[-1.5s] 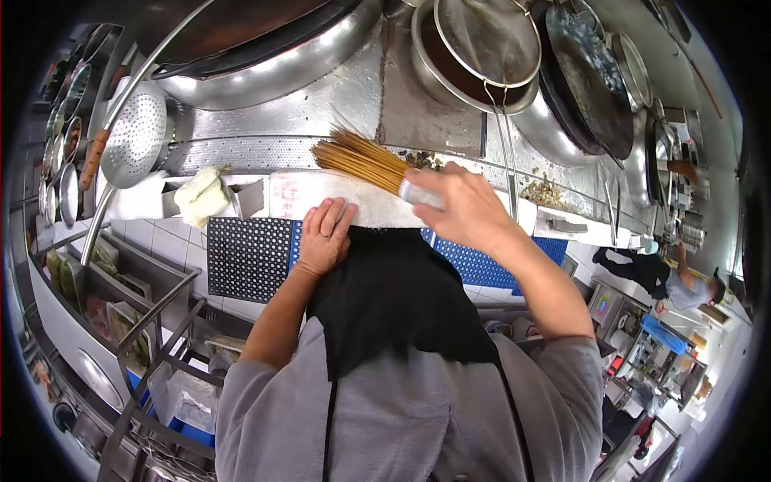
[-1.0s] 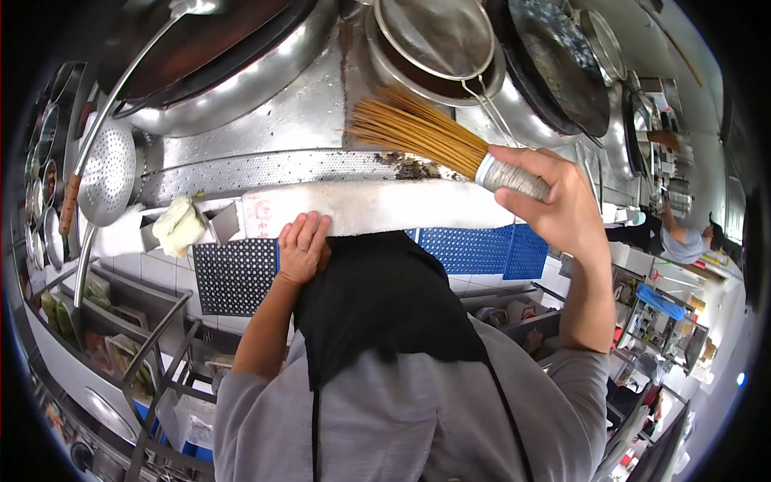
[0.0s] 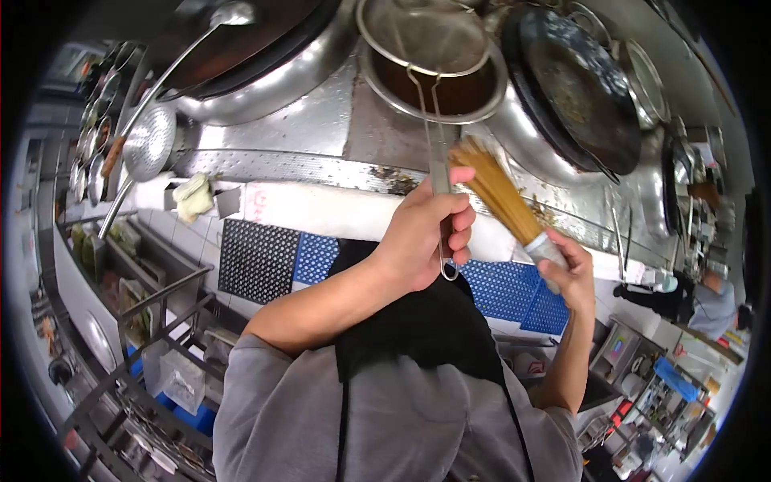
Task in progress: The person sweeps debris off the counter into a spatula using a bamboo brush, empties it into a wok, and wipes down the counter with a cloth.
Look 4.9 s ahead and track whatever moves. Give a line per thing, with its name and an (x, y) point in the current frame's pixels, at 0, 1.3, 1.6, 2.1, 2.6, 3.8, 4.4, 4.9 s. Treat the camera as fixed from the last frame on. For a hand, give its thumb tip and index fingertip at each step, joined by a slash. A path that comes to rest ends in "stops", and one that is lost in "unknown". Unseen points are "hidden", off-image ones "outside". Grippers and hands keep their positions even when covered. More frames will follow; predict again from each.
bamboo wok brush: (512, 213) (503, 187) (513, 205) (534, 218) (546, 214) (556, 203) (513, 185) (290, 149)
left hand: (463, 198)/(470, 176) (339, 164)/(368, 158) (344, 161)/(375, 162) (349, 167)/(376, 172) (319, 196)/(349, 202) (336, 254)/(333, 269) (304, 284)/(307, 294) (300, 274)/(306, 282)
right hand: (540, 265)/(547, 233) (544, 227)/(534, 193) (549, 233)/(541, 208) (565, 245)/(558, 224) (580, 256)/(580, 223) (591, 237)/(592, 212) (559, 220)/(553, 192) (326, 176)/(328, 149)

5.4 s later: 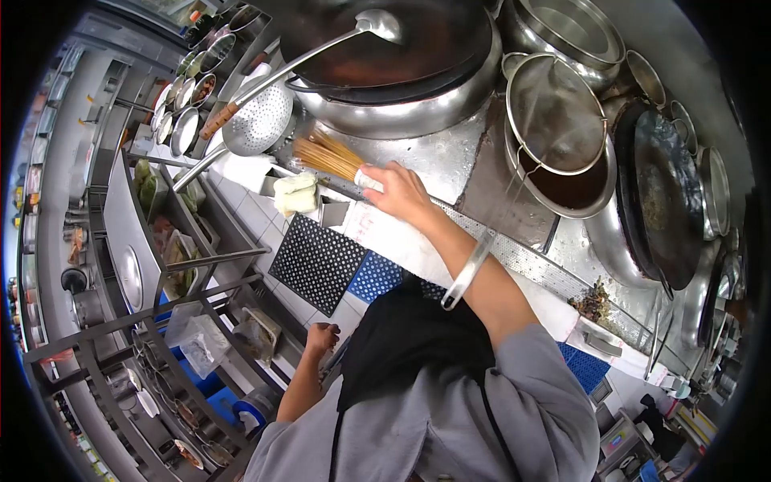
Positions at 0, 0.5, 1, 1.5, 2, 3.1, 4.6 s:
bamboo wok brush: (340, 161) (465, 232) (616, 319) (630, 330) (637, 334) (624, 334) (639, 342)
long-handled wire mesh strainer: (555, 116) (572, 161) (597, 176) (600, 176) (577, 153) (571, 145) (571, 145)
left hand: (336, 327)/(339, 333) (357, 301)/(360, 307) (523, 328)/(525, 329) (579, 320)/(586, 306) (502, 281)/(526, 278) (438, 309)/(433, 313) (408, 295)/(401, 303)
right hand: (370, 191)/(365, 168) (502, 274)/(496, 249) (631, 350)/(635, 325) (638, 357)/(643, 340) (649, 353)/(649, 344) (636, 360)/(642, 342) (645, 368)/(650, 362)

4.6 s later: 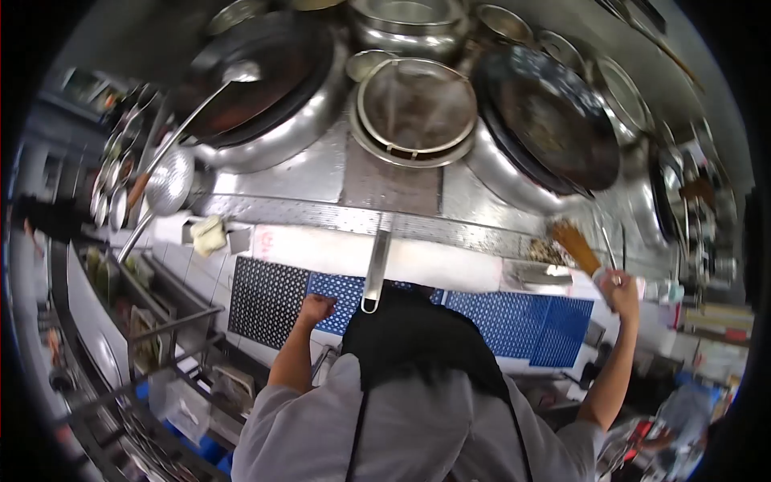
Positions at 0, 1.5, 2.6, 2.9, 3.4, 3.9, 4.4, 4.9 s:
bamboo wok brush: (585, 259) (573, 264) (535, 269) (525, 257) (540, 246) (603, 284) (597, 271) (582, 259)
long steel wok spatula: hidden (131, 132) (181, 95) (186, 95) (151, 109) (110, 142) (371, 143) (475, 232)
left hand: (335, 300)/(331, 310) (105, 148)/(107, 142) (164, 129)/(162, 126) (171, 130)/(165, 120) (134, 152)/(129, 157) (116, 230)/(123, 241) (253, 251)/(252, 233) (398, 308)/(386, 296)
right hand: (605, 280)/(608, 273) (590, 273)/(572, 263) (546, 291)/(529, 282) (537, 282)/(516, 276) (549, 270)/(530, 261) (604, 311)/(595, 299) (599, 299)/(603, 290) (603, 280)/(601, 266)

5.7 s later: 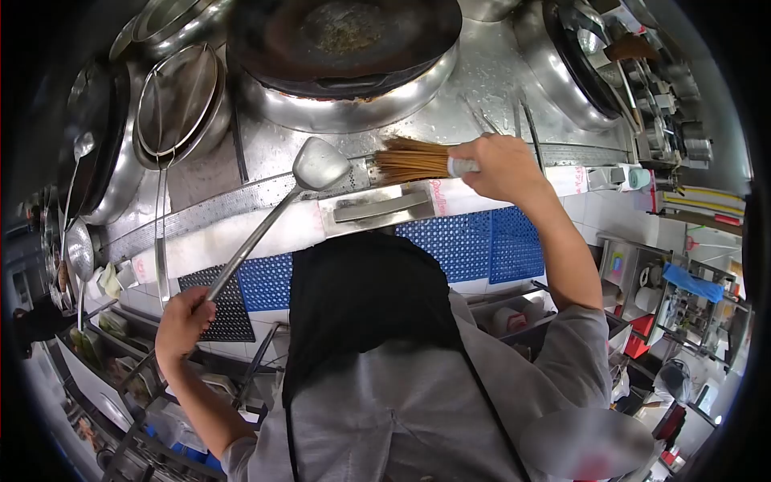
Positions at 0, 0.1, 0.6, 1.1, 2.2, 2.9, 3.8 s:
bamboo wok brush: (424, 160) (428, 156) (419, 167) (446, 155) (478, 160) (484, 132) (486, 159)
long steel wok spatula: (267, 223) (262, 222) (253, 226) (267, 215) (310, 188) (323, 185) (306, 181)
left hand: (212, 309)/(211, 302) (202, 303)/(201, 294) (189, 293)/(187, 285) (196, 274)/(193, 267) (237, 227)/(223, 226) (246, 222)/(234, 221) (232, 206)/(223, 206)
right hand: (471, 172)/(458, 158) (474, 175)/(460, 153) (472, 175)/(458, 158) (488, 171)/(480, 155) (514, 179)/(514, 161) (519, 171)/(518, 154) (511, 168)/(509, 163)

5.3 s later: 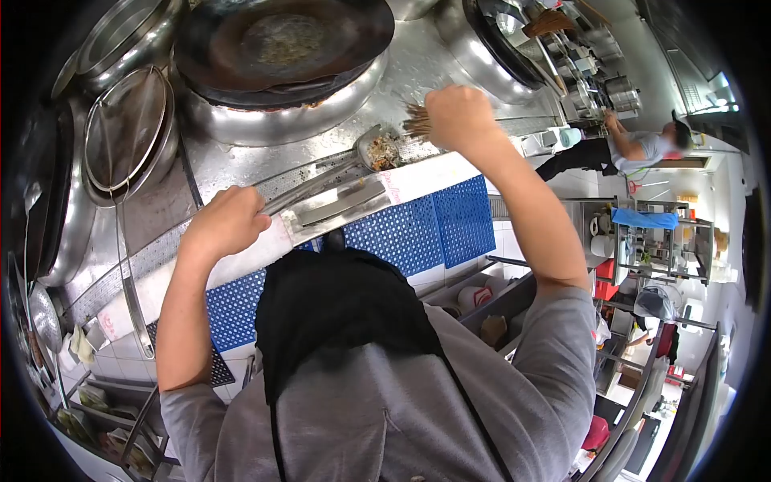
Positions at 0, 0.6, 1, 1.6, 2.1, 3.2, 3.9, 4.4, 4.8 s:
bamboo wok brush: (419, 122) (430, 128) (451, 125) (438, 138) (410, 145) (460, 149) (487, 169) (488, 161) (464, 159)
long steel wok spatula: (319, 180) (321, 178) (319, 178) (313, 178) (317, 181) (329, 192) (364, 169) (375, 106) outside
left hand: (261, 221)/(248, 223) (258, 221)/(248, 219) (255, 223)/(248, 217) (246, 217)/(242, 209) (251, 227)/(246, 218) (267, 257)/(283, 225) (291, 249)/(305, 212) (268, 219)/(280, 164) (166, 29)/(189, 14)
right hand: (443, 123)/(443, 113) (458, 140)/(455, 130) (470, 127)/(469, 124) (456, 132)/(452, 124) (432, 128)/(424, 116) (471, 179)/(477, 165) (491, 208)/(505, 201) (489, 205)/(501, 197) (474, 201)/(486, 191)

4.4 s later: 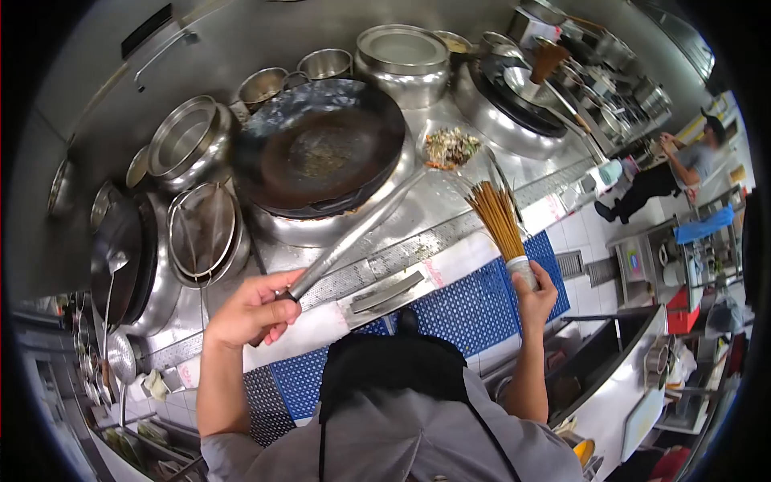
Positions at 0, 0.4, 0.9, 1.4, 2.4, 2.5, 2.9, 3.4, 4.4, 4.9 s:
bamboo wok brush: (506, 235) (485, 237) (491, 245) (486, 238) (447, 237) (437, 237) (435, 240) (414, 220) stops
long steel wok spatula: (367, 224) (246, 130) (240, 107) (238, 122) (206, 208) (213, 216) (223, 240) (183, 307) (124, 432) (124, 429)
left hand: (297, 311)/(311, 273) (215, 190)/(228, 172) (229, 149)/(227, 138) (226, 161)/(226, 147) (217, 288)/(206, 263) (224, 295)/(214, 271) (241, 319)/(231, 295) (222, 393)/(210, 366) (163, 466)/(157, 456) (167, 469)/(162, 459)
right hand: (516, 276)/(530, 265) (503, 274)/(515, 261) (506, 282)/(520, 266) (504, 276)/(517, 261) (469, 263)/(470, 262) (445, 268)/(453, 261) (445, 272)/(459, 257) (392, 260)/(386, 247) (107, 358)/(114, 352) (90, 330)/(92, 330)

